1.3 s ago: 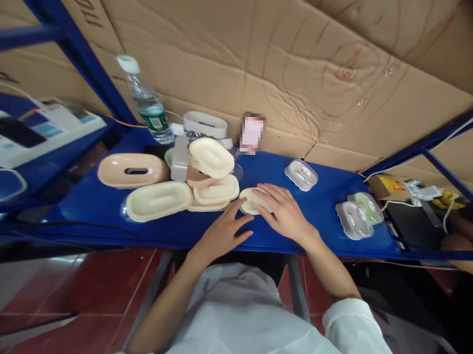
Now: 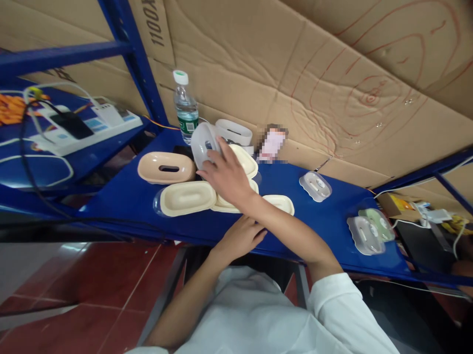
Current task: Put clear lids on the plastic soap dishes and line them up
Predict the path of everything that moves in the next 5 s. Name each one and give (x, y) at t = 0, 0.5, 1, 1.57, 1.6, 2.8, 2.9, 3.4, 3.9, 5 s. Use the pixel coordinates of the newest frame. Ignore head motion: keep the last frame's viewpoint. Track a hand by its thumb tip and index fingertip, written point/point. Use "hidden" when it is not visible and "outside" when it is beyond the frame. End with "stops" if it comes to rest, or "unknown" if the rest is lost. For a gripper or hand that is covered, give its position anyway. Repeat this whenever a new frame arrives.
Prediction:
cream oval tray: (276, 206) (276, 224) (277, 230) hidden hidden hidden hidden hidden hidden hidden
lavender soap dish: (207, 148) (289, 208) (275, 213) (282, 218) (281, 217) (280, 216) (280, 216) (282, 216) stops
clear oval lid: (256, 177) (256, 177) (256, 177) (256, 177) (256, 177) hidden hidden hidden (257, 171) (286, 216)
cream oval tray: (242, 160) (242, 160) (242, 160) (242, 160) (242, 160) (242, 160) (242, 160) (247, 168) (230, 163) (239, 168)
left hand: (265, 232)/(272, 226) (267, 233)/(268, 223) (267, 230)/(273, 220) (267, 229)/(275, 216) (266, 227)/(275, 214) (200, 207)/(199, 201) (198, 204)/(198, 197) (209, 209)/(202, 186) (247, 191)/(247, 174) (272, 230)/(277, 211)
right hand: (198, 172)/(197, 169) (300, 229)/(299, 223) (285, 235)/(278, 225) (287, 241)/(284, 229) (288, 241)/(284, 229) (289, 238)/(288, 223) (289, 237)/(289, 221) (262, 188)/(259, 169) (256, 185)/(251, 168) (291, 236)/(287, 217)

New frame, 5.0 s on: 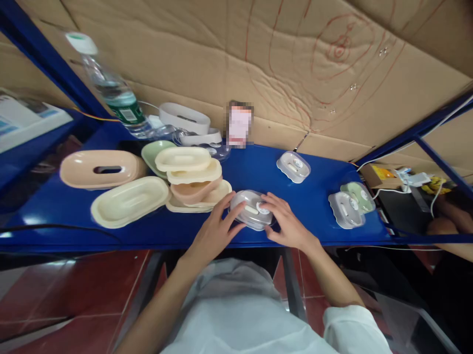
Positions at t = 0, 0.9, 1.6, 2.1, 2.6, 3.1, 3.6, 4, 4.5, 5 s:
lavender soap dish: (251, 211) (289, 174) (297, 175) stops
clear oval lid: (252, 207) (289, 171) (298, 172) stops
lavender soap dish with clear lid: (346, 210) (346, 210) (330, 186) (324, 162) stops
green soap dish with clear lid: (358, 197) (358, 197) (358, 197) (353, 196) (330, 183) stops
peach soap dish: (194, 191) (194, 191) (194, 191) (194, 191) (194, 191) (206, 187) (277, 190) (268, 210) (261, 216) (286, 200)
cream oval tray: (218, 193) (218, 193) (218, 193) (218, 193) (218, 193) (237, 203) (252, 211) (252, 227) hidden hidden
left hand: (243, 223)/(246, 202) (243, 225)/(248, 212) (243, 223)/(247, 213) (243, 224)/(248, 215) (234, 220)/(240, 213) (217, 215)/(222, 208) (248, 226)/(256, 225) (246, 228)/(252, 206) (243, 230)/(246, 214) (208, 215)/(209, 207)
right hand: (266, 226)/(259, 207) (292, 183)/(295, 170) (329, 194)/(336, 182) (352, 203)/(362, 194) (301, 188)/(296, 173) (220, 197)/(217, 189) (282, 195)/(281, 187) (257, 224)/(251, 212) (269, 235)/(260, 222) (286, 216)/(282, 203)

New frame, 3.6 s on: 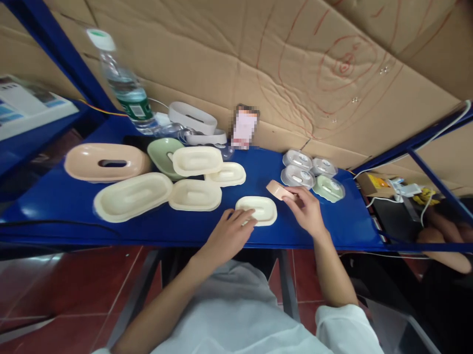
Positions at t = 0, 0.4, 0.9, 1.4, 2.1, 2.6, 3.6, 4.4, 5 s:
peach soap dish: (282, 192) (273, 210) (264, 216) (288, 202) (229, 208) (232, 209) (251, 212) (248, 214) (252, 213)
cream oval tray: (256, 210) (257, 225) hidden hidden hidden hidden hidden hidden hidden
clear oval lid: hidden hidden hidden hidden (212, 149) (234, 155) (254, 203) (249, 210) (253, 209)
left hand: (249, 226)/(256, 225) (247, 228)/(254, 206) (244, 229)/(248, 214) (210, 212)/(212, 204) (213, 222)/(220, 211) (233, 228)/(240, 219) (233, 222)/(234, 203) (236, 225)/(236, 209) (237, 224)/(237, 204)
right hand: (284, 197)/(283, 189) (258, 225)/(253, 212) (268, 236)/(260, 223) (285, 218)/(282, 205) (223, 154)/(216, 147) (250, 168)/(242, 162) (266, 215)/(256, 199) (260, 226)/(249, 211) (260, 226)/(252, 211)

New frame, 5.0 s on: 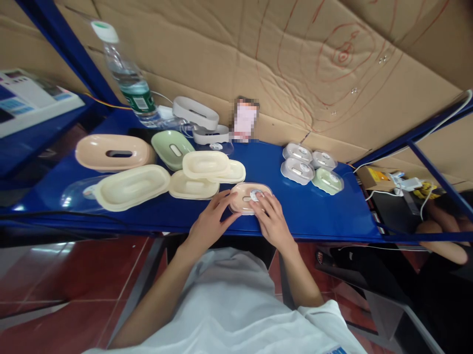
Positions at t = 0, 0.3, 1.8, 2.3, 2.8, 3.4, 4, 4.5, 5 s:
peach soap dish: (251, 199) (250, 199) (264, 197) (275, 201) (328, 200) stops
clear oval lid: (251, 196) (251, 196) (265, 194) (276, 199) (329, 197) stops
cream oval tray: (133, 188) (133, 188) (135, 185) (140, 187) (145, 189) (228, 220) (267, 207) (249, 207) (238, 209)
clear oval lid: (81, 194) (81, 194) (81, 194) (111, 201) (137, 208) (205, 211) (223, 214) (154, 210) (140, 205)
left hand: (237, 213)/(237, 194) (236, 212)/(237, 193) (176, 212)/(166, 191) unknown
right hand: (260, 215)/(251, 200) (258, 215)/(250, 200) (266, 211)/(259, 198) (278, 217)/(273, 204) (324, 211)/(330, 200) (232, 237)/(225, 217) (267, 219)/(270, 199) (252, 224)/(245, 210) (179, 160)/(182, 153)

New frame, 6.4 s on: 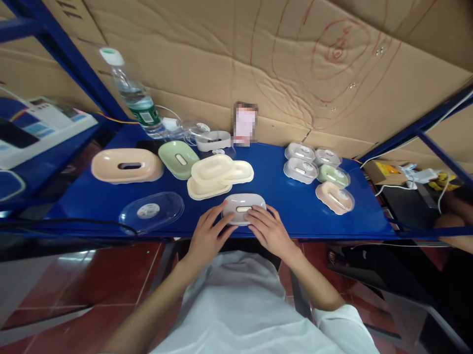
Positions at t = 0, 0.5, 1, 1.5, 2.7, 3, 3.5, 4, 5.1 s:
clear oval lid: (152, 211) (152, 209) (215, 209) (247, 203) (303, 187) stops
lavender soap dish: (244, 208) (242, 209) (244, 208) (248, 207) (303, 189) stops
cream oval tray: (213, 168) (213, 168) (213, 168) (213, 168) (246, 208) (249, 206) (249, 208) (234, 203) hidden
lavender soap dish: (213, 141) (213, 141) (213, 141) (213, 141) (213, 141) (213, 141) (213, 141) (211, 139) (239, 205)
cream oval tray: (208, 188) (208, 188) (208, 188) (208, 188) (208, 188) (203, 191) (173, 196) stops
left hand: (234, 225)/(236, 215) (183, 218)/(169, 199) (219, 221)/(219, 205) (240, 221)/(246, 203) (230, 226)/(245, 217) (214, 216)/(217, 200) (224, 227)/(232, 209) (224, 220)/(229, 209) (225, 222)/(229, 209)
right hand: (251, 227)/(242, 218) (248, 226)/(240, 218) (250, 229)/(261, 197) (253, 224)/(258, 203) (265, 227)/(255, 215) (263, 225)/(255, 213) (240, 186)/(231, 176) (218, 150)/(219, 142) (248, 222)/(240, 218)

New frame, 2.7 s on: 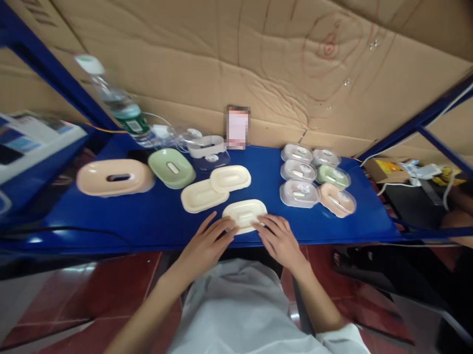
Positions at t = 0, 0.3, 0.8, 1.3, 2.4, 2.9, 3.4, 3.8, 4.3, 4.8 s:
cream oval tray: (245, 215) (247, 214) (248, 216) (232, 211) hidden hidden hidden hidden hidden hidden
lavender soap dish: (207, 147) (207, 147) (207, 147) (207, 144) (237, 213) (237, 218) (234, 216) (233, 217) (232, 218) (240, 227)
clear oval lid: (213, 159) (213, 159) (213, 159) (213, 159) (213, 159) (217, 163) (215, 160) (218, 157) (236, 212) (240, 221)
cream oval tray: (204, 196) (200, 199) (170, 205) stops
left hand: (228, 235)/(244, 225) (211, 225)/(215, 207) (222, 236)/(229, 218) (223, 229)/(227, 217) (223, 231)/(228, 217) (225, 234)/(227, 220) (224, 233)/(227, 220) (224, 233)/(226, 219) (226, 232)/(214, 202) (226, 236)/(223, 209)
right hand: (265, 235)/(254, 223) (263, 233)/(255, 220) (238, 193)/(227, 182) (216, 155)/(217, 147) (247, 230)/(239, 226) (225, 174)/(212, 162) (218, 171)/(211, 155) (221, 173)/(214, 153) (243, 232)/(237, 207) (247, 243)/(240, 217)

